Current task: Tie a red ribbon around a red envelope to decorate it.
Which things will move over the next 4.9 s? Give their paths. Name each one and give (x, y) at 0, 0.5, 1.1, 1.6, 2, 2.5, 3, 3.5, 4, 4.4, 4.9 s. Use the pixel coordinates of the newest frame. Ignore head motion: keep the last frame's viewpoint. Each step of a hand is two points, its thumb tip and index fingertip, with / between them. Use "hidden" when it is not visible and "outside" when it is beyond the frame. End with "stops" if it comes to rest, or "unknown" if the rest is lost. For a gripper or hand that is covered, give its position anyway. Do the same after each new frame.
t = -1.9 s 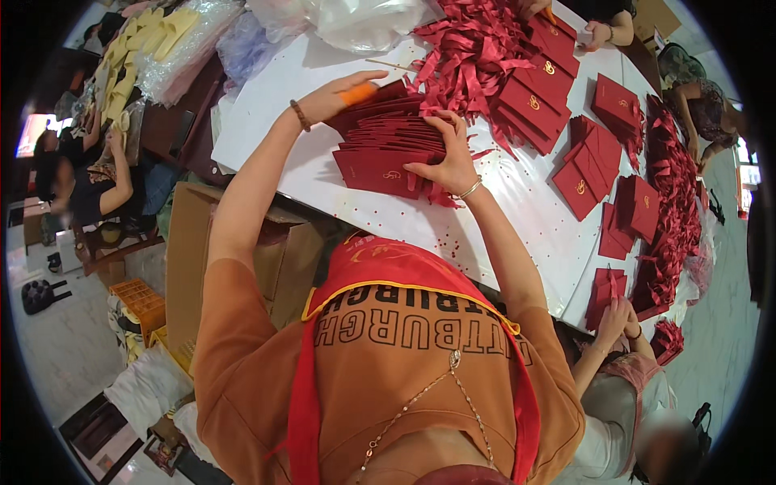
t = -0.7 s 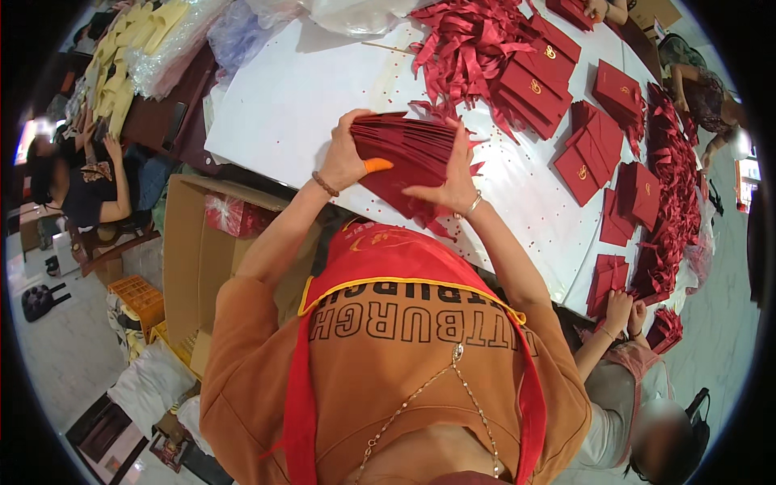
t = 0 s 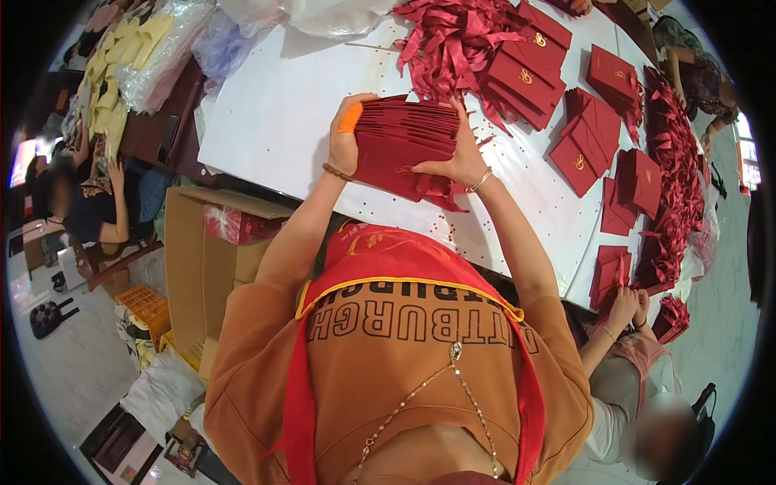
stack of red paper bags with ribbon handles: (404, 142) (394, 136) (407, 148) (404, 150) (398, 141) (395, 148) (378, 150) (392, 152) (405, 152) (402, 157) (397, 154)
left hand: (357, 106)/(372, 101) (320, 95)/(361, 97) (379, 170)/(399, 102) (377, 167)/(401, 103) (377, 163)/(396, 103) (376, 159)/(374, 131) (300, 95)/(339, 81) (372, 151)/(386, 107) (386, 163)/(413, 113) (390, 162)/(392, 138) (387, 161)/(388, 137)
right hand: (417, 168)/(450, 98) (407, 170)/(446, 103) (411, 182)/(445, 132) (445, 179)/(440, 174) (399, 158)/(423, 108) (393, 163)/(417, 107) (393, 172)/(414, 126) (397, 169)/(414, 134) (395, 163)/(417, 128) (414, 197)/(414, 123) (422, 168)/(423, 149)

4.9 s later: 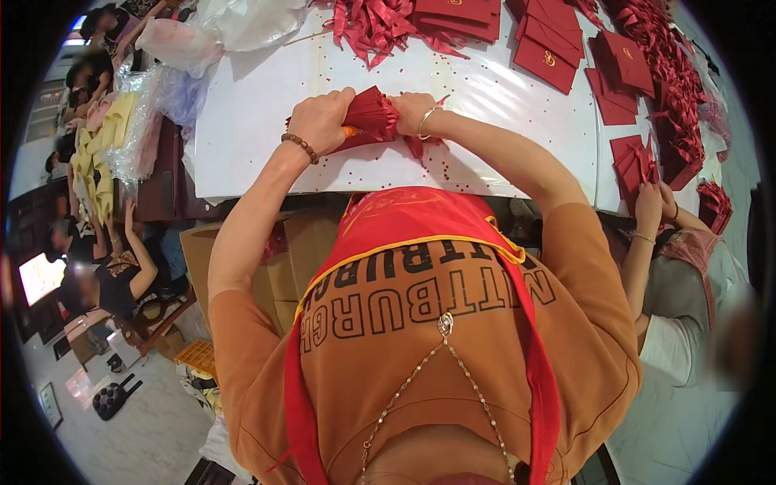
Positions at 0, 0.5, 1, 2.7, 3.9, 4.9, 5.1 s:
stack of red paper bags with ribbon handles: (364, 119) (354, 132) (349, 154) (214, 112) (223, 95) (218, 85) (218, 85)
left hand: (353, 127)/(344, 105) (344, 127)/(335, 100) (322, 149)/(328, 131) (205, 118)/(208, 115) (206, 91)/(209, 82) (421, 38)/(419, 20) (416, 40)/(416, 18)
right hand: (396, 125)/(390, 107) (402, 101)/(399, 92) (369, 77)/(374, 114) (349, 129)/(344, 107) (350, 126)/(346, 111) (463, 17)/(493, 30) (462, 14)/(482, 25)

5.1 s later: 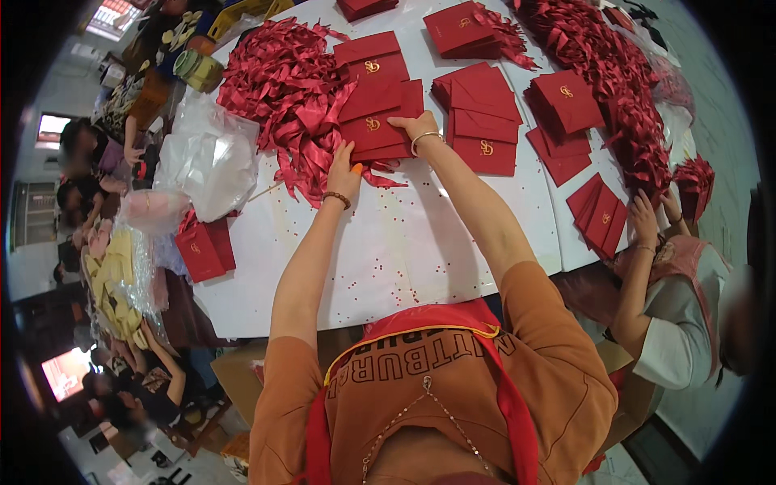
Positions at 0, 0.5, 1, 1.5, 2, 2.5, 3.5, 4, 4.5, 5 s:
stack of flat red paper bags: (380, 122) (429, 202) (424, 233) (390, 248) (397, 283) (395, 282) (393, 283) (393, 283) (405, 281) (406, 280)
left hand: (357, 164)/(351, 141) (389, 193)/(361, 142) (413, 268)/(387, 213) (388, 252)/(379, 231) (387, 299)/(373, 262) (328, 197)/(311, 182) (333, 157)/(326, 134) (330, 218)/(326, 212) (301, 165)/(285, 145) (155, 199)/(158, 158)
right hand: (391, 120)/(414, 117) (449, 207)/(447, 174) (471, 201)/(457, 173) (414, 254)/(430, 206) (400, 281)/(373, 242) (397, 281)/(373, 246) (395, 282)/(373, 250) (397, 281)/(374, 247) (408, 277)/(385, 242) (412, 275)/(391, 238)

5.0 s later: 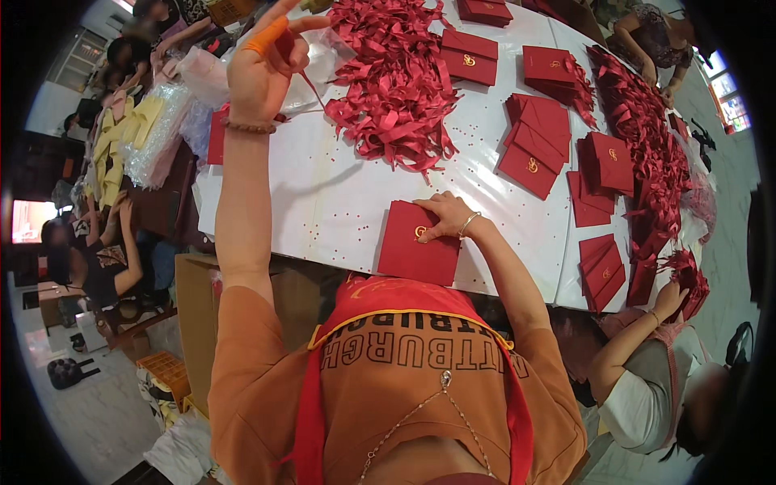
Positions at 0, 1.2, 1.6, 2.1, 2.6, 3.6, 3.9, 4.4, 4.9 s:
stack of flat red paper bags: (420, 244) (415, 268) stops
red satin ribbon: (306, 80) (350, 192) (352, 198) (359, 197) (361, 193) (365, 196) (365, 195) (384, 232) (383, 235)
left hand: (278, 21)/outside (380, 220)/(382, 215) (383, 230)/(383, 223) (397, 225)/(398, 219) (398, 222)/(399, 218) (401, 223)/(402, 219) (408, 221)/(406, 214) (401, 205)/(397, 204) (407, 222)/(408, 226)
right hand: (424, 244)/(418, 205) (406, 237)/(408, 213) (406, 227)/(412, 210) (410, 227)/(409, 214) (409, 228)/(405, 216) (414, 229)/(406, 214) (412, 230)/(404, 215) (414, 229)/(418, 218) (414, 231)/(417, 223)

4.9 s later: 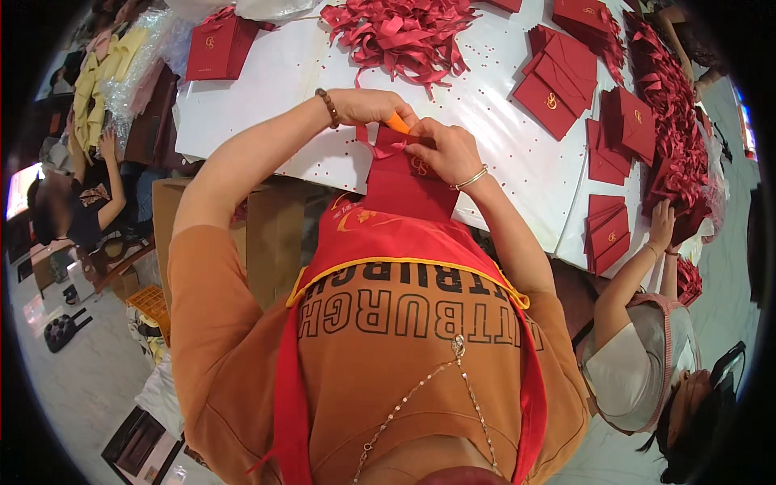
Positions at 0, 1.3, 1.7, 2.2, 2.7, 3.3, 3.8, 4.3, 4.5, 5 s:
red satin ribbon: (375, 148) (383, 149) (397, 142) (373, 135) (371, 134) (367, 135) (366, 137) (361, 132) (362, 132) (371, 133)
left hand: (404, 136)/(404, 141) (409, 127)/(413, 128) (422, 126)/(424, 119) (431, 149)/(431, 149) (429, 148)/(433, 129) (425, 150)/(431, 138) (425, 150)/(425, 142) (418, 145)/(424, 137) (418, 144)/(424, 137) (428, 144)/(431, 135)
right hand: (411, 147)/(416, 138) (442, 156)/(446, 140) (446, 160)/(455, 149) (442, 162)/(446, 146) (440, 159)/(442, 144) (436, 157)/(437, 139) (437, 155)/(443, 142) (433, 152)/(436, 138) stops

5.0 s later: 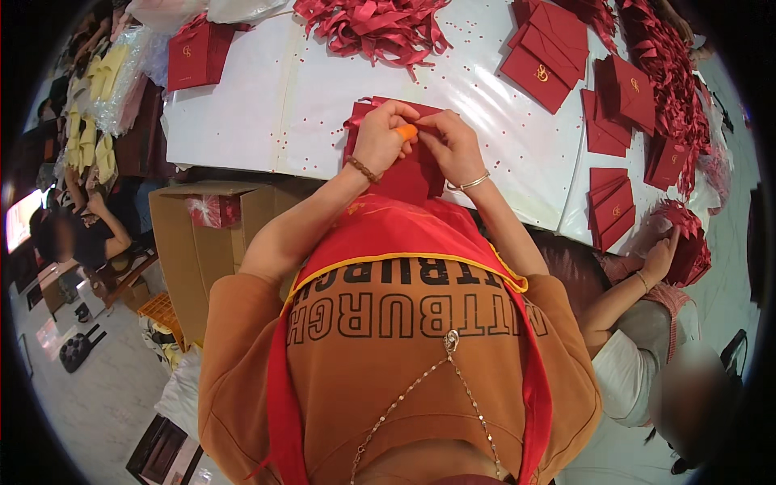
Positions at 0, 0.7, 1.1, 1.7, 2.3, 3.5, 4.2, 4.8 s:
red paper bag with gold logo: (400, 153) (389, 152) (389, 151) (391, 149) (390, 152) (407, 136) (416, 165) (417, 164)
red satin ribbon: (354, 122) (360, 132) (375, 127) (392, 125) (374, 154) (422, 83) (399, 95) (399, 95)
red satin ribbon: hidden hidden hidden hidden hidden hidden (417, 61) (342, 100)
left hand: (414, 128)/(416, 118) (404, 121)/(397, 127) (406, 72)/(404, 80) (373, 123)/(373, 117) (377, 107)/(387, 106) (383, 105)/(387, 96) (402, 59)/(408, 49) (333, 136)/(332, 127)
right hand: (424, 135)/(422, 121) (411, 134)/(415, 122) (415, 139)/(419, 128) (421, 134)/(427, 123) (416, 138)/(418, 125) (484, 96)/(485, 95) (407, 129)/(410, 111) (408, 130)/(412, 112)

